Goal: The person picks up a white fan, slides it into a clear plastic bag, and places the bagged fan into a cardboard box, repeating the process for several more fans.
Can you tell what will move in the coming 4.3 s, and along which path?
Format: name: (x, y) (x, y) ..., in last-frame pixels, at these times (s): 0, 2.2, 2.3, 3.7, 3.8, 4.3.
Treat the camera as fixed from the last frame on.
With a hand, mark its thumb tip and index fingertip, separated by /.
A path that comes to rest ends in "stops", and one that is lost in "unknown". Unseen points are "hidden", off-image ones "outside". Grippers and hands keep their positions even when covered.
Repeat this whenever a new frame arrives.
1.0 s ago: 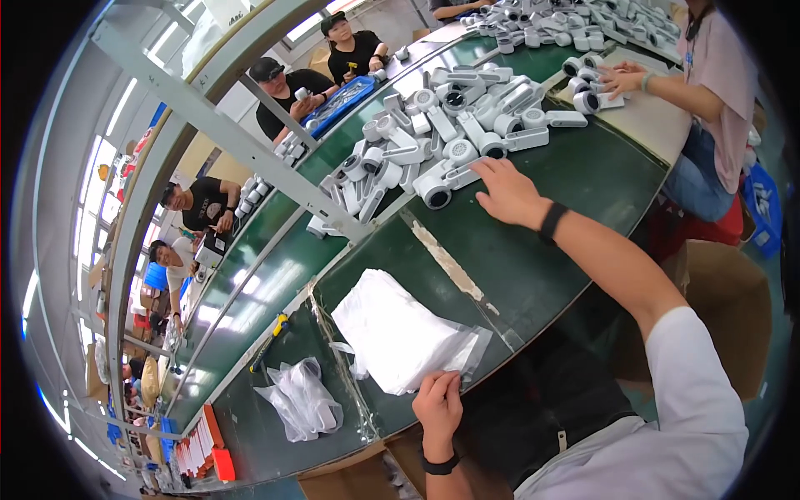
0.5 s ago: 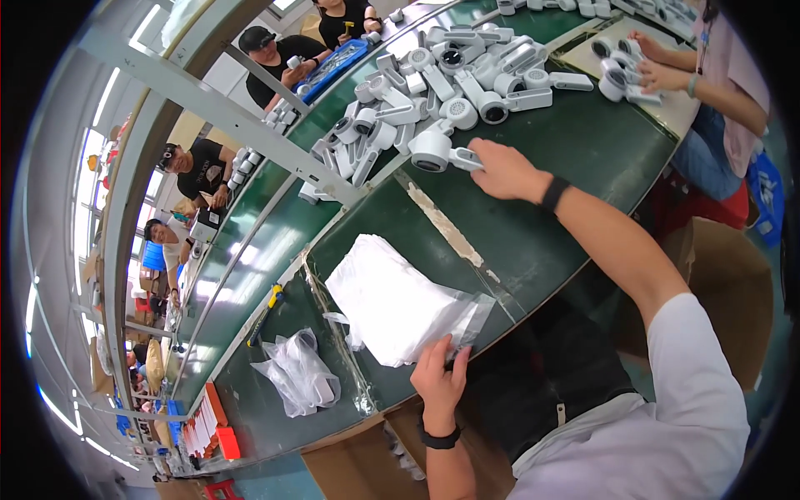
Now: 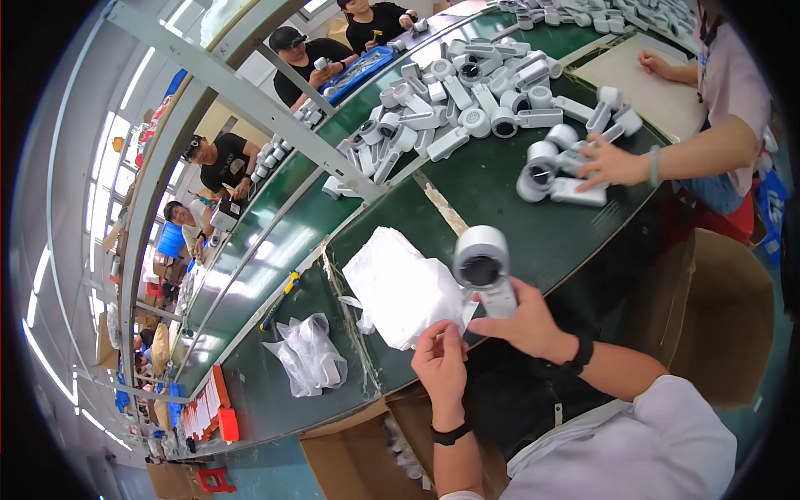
white handheld fan: (486, 271) (464, 301) (463, 303) (288, 369) stops
clear plastic bag: (438, 306) (468, 311) (467, 312) (288, 371) stops
left hand: (448, 326)/(449, 322) (465, 354)/(456, 341) (442, 351)/(432, 336) (301, 384)/(292, 393) (290, 391)/(279, 398) (457, 334)/(453, 326)
right hand: (477, 321)/(483, 290) (480, 323)/(475, 283) (479, 327)/(471, 290) (488, 300)/(490, 299) (484, 305)/(486, 301) (499, 248)/(488, 227)

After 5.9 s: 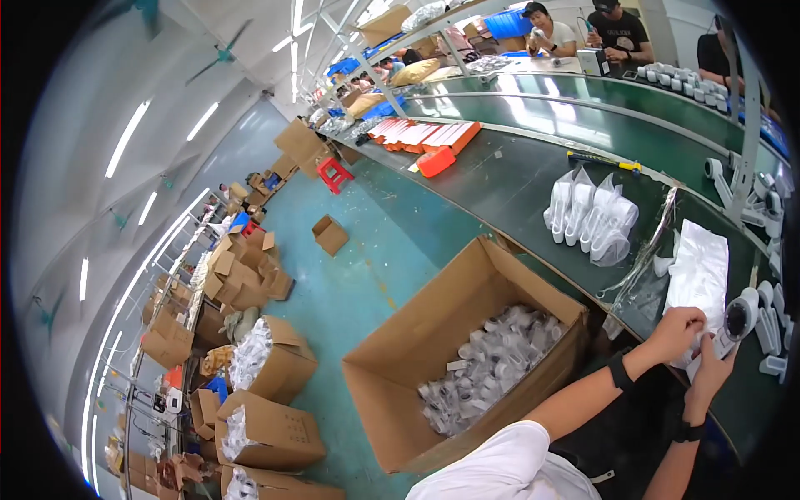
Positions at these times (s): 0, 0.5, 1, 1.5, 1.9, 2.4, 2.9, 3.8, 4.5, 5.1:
white handheld fan: (731, 327) (739, 343) (736, 357) (707, 394) (678, 375) (692, 353) (697, 350) (678, 318) (511, 193) (550, 193)
clear plastic bag: (694, 300) (699, 317) (702, 330) (699, 328) (702, 335) (701, 332) (705, 340) (685, 319) (517, 196) (551, 193)
left hand: (698, 327)/(701, 323) (697, 305)/(702, 301) (694, 306)/(696, 301) (696, 308)/(696, 305) (696, 319)/(697, 315) (695, 320)/(697, 315) (699, 359)/(705, 351) (668, 337)/(685, 341) (515, 203)/(504, 202) (601, 238)/(577, 203)
right hand: (710, 334)/(721, 327) (720, 346)/(727, 342) (712, 360)/(721, 358) (703, 413)/(723, 379) (684, 394)/(707, 350) (692, 373)/(708, 347) (697, 367)/(714, 346) (706, 357)/(714, 347) (691, 378)/(696, 373) (693, 379)/(699, 377)

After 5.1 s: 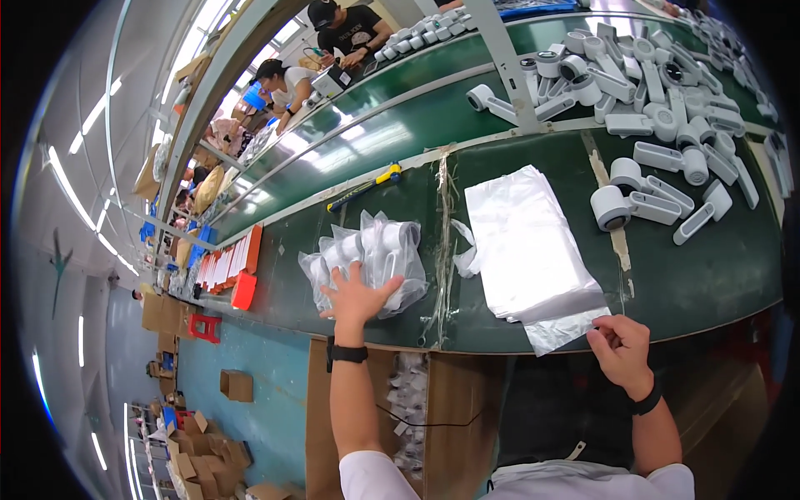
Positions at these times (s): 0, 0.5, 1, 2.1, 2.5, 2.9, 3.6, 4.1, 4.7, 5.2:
bunch of bagged white fans: (366, 262) (361, 264) (361, 264) (322, 332) (346, 441) (402, 455) (408, 445) (397, 451) hidden hidden
clear plastic bag: (556, 306) (558, 305) (555, 303) (560, 302) (572, 290) (589, 276) (611, 266) (589, 279) (558, 304) (560, 285)
left hand: (394, 279)/(353, 262) (385, 285)/(355, 272) (382, 281)/(357, 270) (352, 363)/(324, 359) (373, 451)/(356, 456) (414, 454)/(407, 462) (420, 451)/(413, 457) (353, 442)/(355, 442) (463, 334)/(463, 327) (568, 328)/(566, 319)
right hand: (591, 332)/(596, 325) (592, 334)/(596, 326) (594, 330)/(597, 324) (601, 322)/(604, 317) (615, 308)/(616, 302) (630, 292)/(631, 292) (651, 279)/(650, 287) (627, 290)/(628, 294) (614, 337)/(616, 327) (637, 219)/(637, 202)

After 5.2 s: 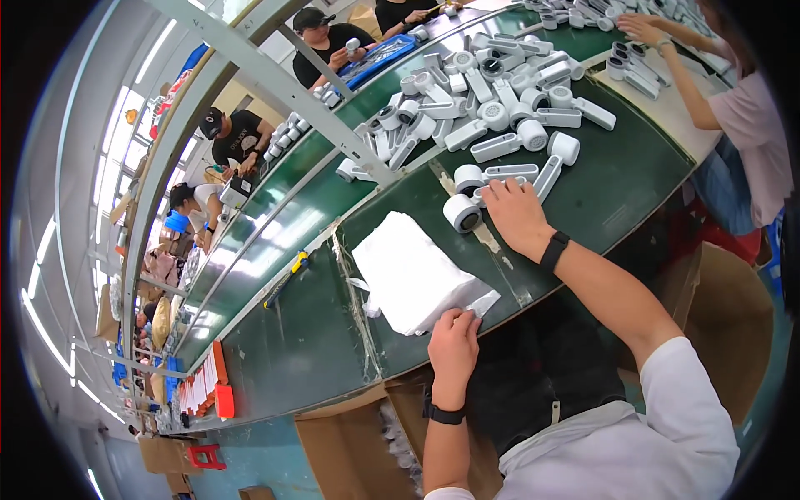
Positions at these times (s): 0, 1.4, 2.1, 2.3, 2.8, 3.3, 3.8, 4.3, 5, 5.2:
white handheld fan: (475, 207) (471, 257) (478, 326) (468, 318) (463, 284) (447, 304) (372, 329) (321, 327) stops
clear plastic bag: (450, 290) (434, 302) (447, 290) (445, 303) (453, 285) (447, 306) (371, 329) (322, 330) stops
left hand: (476, 319)/(470, 313) (403, 311)/(399, 300) (431, 301)/(431, 292) (426, 310)/(427, 303) (491, 327)/(492, 318) (452, 328)/(449, 306) (398, 347)/(384, 327) (333, 349)/(308, 347) (454, 332)/(445, 323) (463, 320)/(459, 316)
right hand: (495, 207)/(490, 194) (459, 290)/(463, 267) (498, 331)/(471, 285) (489, 332)/(462, 301) (481, 294)/(474, 263) (465, 306)/(457, 293) (475, 330)/(465, 324) (487, 313)/(485, 307) (546, 182)/(569, 200) (553, 180)/(574, 194)

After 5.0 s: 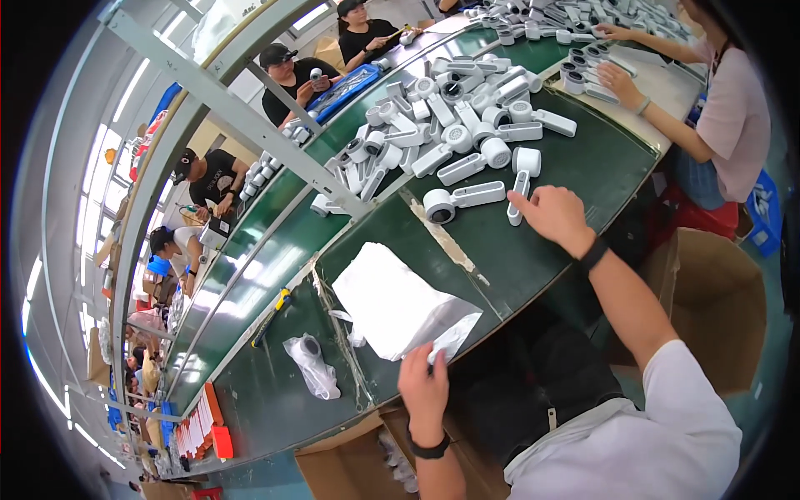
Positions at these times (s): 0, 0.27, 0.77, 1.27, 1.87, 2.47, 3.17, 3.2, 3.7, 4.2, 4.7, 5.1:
white handheld fan: (522, 181) (529, 181) (530, 222) (501, 270) (471, 281) (454, 280) (461, 358) (460, 358) (445, 291) (437, 274) (468, 300) (471, 353)
clear plastic bag: (438, 321) (437, 321) (439, 316) (430, 320) (427, 314) (422, 319) (421, 313) (422, 314) (426, 322) (421, 321) (432, 311) (440, 302)
left hand: (440, 353)/(430, 346) (447, 341)/(443, 338) (452, 340)/(450, 337) (436, 336)/(431, 325) (417, 334)/(413, 322) (409, 327)/(409, 321) (398, 326)/(398, 318) (398, 326)/(398, 318) (407, 333)/(404, 321) (388, 330)/(392, 320) (403, 319)/(410, 314) (415, 320)/(425, 314)
right hand: (511, 197)/(537, 211) (519, 194)/(542, 205) (540, 264)/(523, 227) (516, 310)/(499, 279) (473, 329)/(473, 299) (457, 318)/(465, 282) (492, 363)/(457, 308) (491, 364)/(456, 306) (452, 345)/(449, 313) (446, 313)/(448, 291) (481, 336)/(477, 302) (499, 351)/(464, 301)

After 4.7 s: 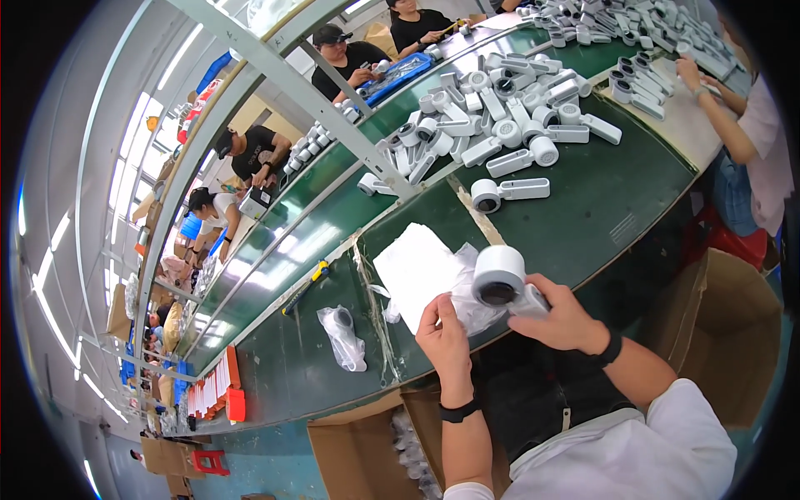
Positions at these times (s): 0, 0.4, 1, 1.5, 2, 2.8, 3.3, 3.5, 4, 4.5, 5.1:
white handheld fan: (508, 285) (504, 336) (468, 305) (442, 319) (382, 358) (316, 350) (323, 344) stops
white handheld fan: (505, 192) (505, 192) (505, 192) (505, 192) (505, 192) (505, 192) (505, 192) (505, 192) (508, 196) (515, 254) (485, 256)
clear plastic bag: (471, 292) (481, 284) (457, 289) (442, 320) (380, 357) (315, 350) (321, 344) stops
clear plastic bag: hidden hidden hidden hidden (456, 299) (472, 290) (469, 301) (469, 301) (465, 295) (456, 291) (460, 291)
left hand: (441, 298)/(449, 295) (453, 300)/(463, 296) (462, 313)/(457, 307) (434, 338)/(421, 323) (420, 366)/(409, 353) (334, 349)/(313, 352) (408, 331)/(413, 333) (410, 329)/(413, 330) (491, 325)/(488, 320) (469, 311)/(467, 307) (472, 303)/(471, 297)
right hand: (515, 322)/(514, 290) (529, 339)/(501, 288) (484, 324)/(476, 292) (471, 313)/(462, 292) (465, 346)/(461, 337) (511, 303)/(512, 300) (533, 255)/(532, 249) (537, 207)/(536, 183) (525, 219)/(524, 208) (514, 304)/(511, 274) (481, 291)/(486, 277)

